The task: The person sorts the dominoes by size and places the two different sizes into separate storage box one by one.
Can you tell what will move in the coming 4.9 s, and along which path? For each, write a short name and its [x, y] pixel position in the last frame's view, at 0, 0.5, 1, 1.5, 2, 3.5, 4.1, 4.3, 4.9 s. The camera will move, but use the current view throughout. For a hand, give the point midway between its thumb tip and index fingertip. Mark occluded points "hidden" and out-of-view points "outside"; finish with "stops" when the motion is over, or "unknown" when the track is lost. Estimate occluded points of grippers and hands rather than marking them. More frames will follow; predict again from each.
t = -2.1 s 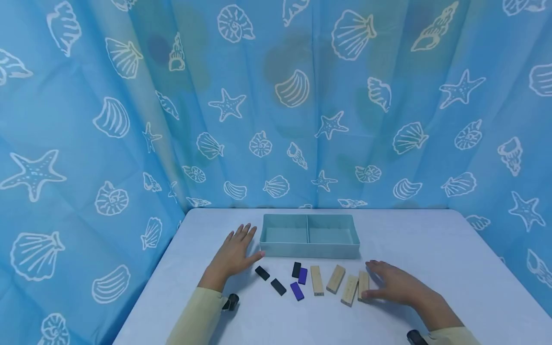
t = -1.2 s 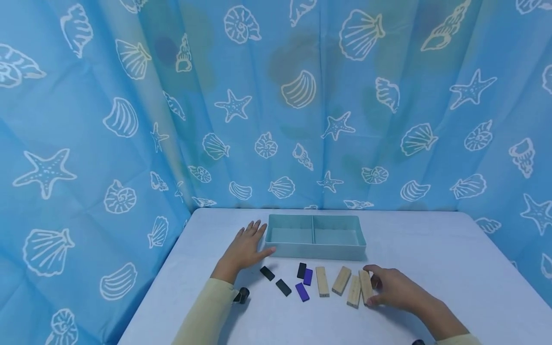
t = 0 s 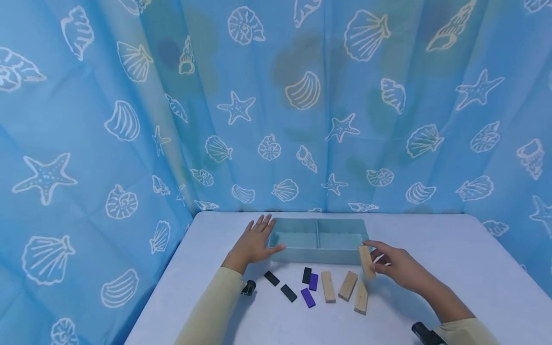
light wooden block: [367, 262] [346, 235] [333, 235] [326, 238] stops
right hand: [366, 252] [348, 226] [336, 227] [330, 232] [329, 236] [325, 236] [333, 229] [334, 227] [341, 225]

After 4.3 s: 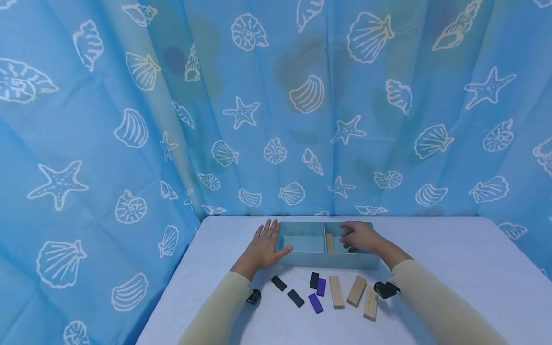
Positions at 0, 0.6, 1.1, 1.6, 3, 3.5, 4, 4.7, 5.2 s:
light wooden block: [371, 304] [371, 304] [371, 304] [371, 304] [372, 301] [370, 301] [370, 298] [365, 293] [363, 278]
right hand: [341, 230] [348, 228] [354, 238] [362, 255] [368, 293] [366, 293] [366, 291] [363, 282] [361, 270]

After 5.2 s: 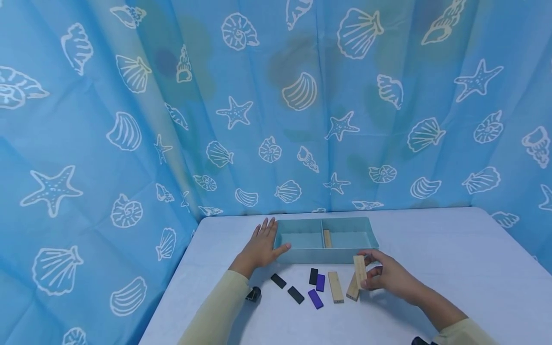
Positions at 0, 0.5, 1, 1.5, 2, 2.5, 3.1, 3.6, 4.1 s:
light wooden block: [361, 272] [357, 255] [346, 238] [341, 230] [339, 232] [338, 237] stops
right hand: [358, 264] [356, 247] [347, 231] [343, 225] [341, 228] [342, 231] stops

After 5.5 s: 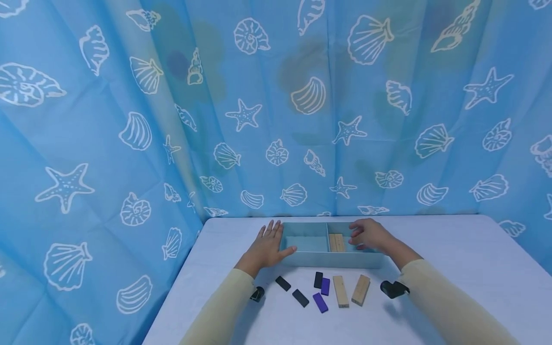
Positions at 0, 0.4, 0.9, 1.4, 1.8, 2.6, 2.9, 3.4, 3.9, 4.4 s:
right hand: [350, 232] [349, 234] [353, 244] [358, 260] [362, 269] [363, 278] [360, 281] [356, 281] [357, 280] [356, 276]

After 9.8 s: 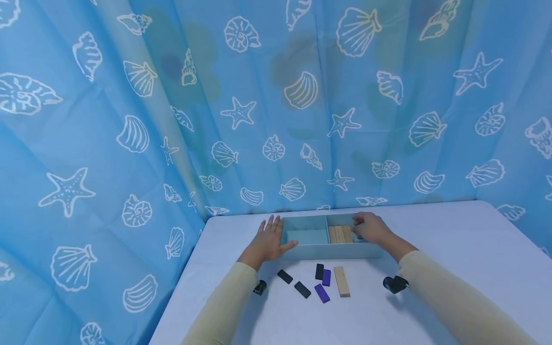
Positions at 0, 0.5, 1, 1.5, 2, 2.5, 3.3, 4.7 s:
right hand: [353, 221] [357, 225] [360, 229] [353, 245] [348, 262] [342, 272] [341, 268] [347, 267]

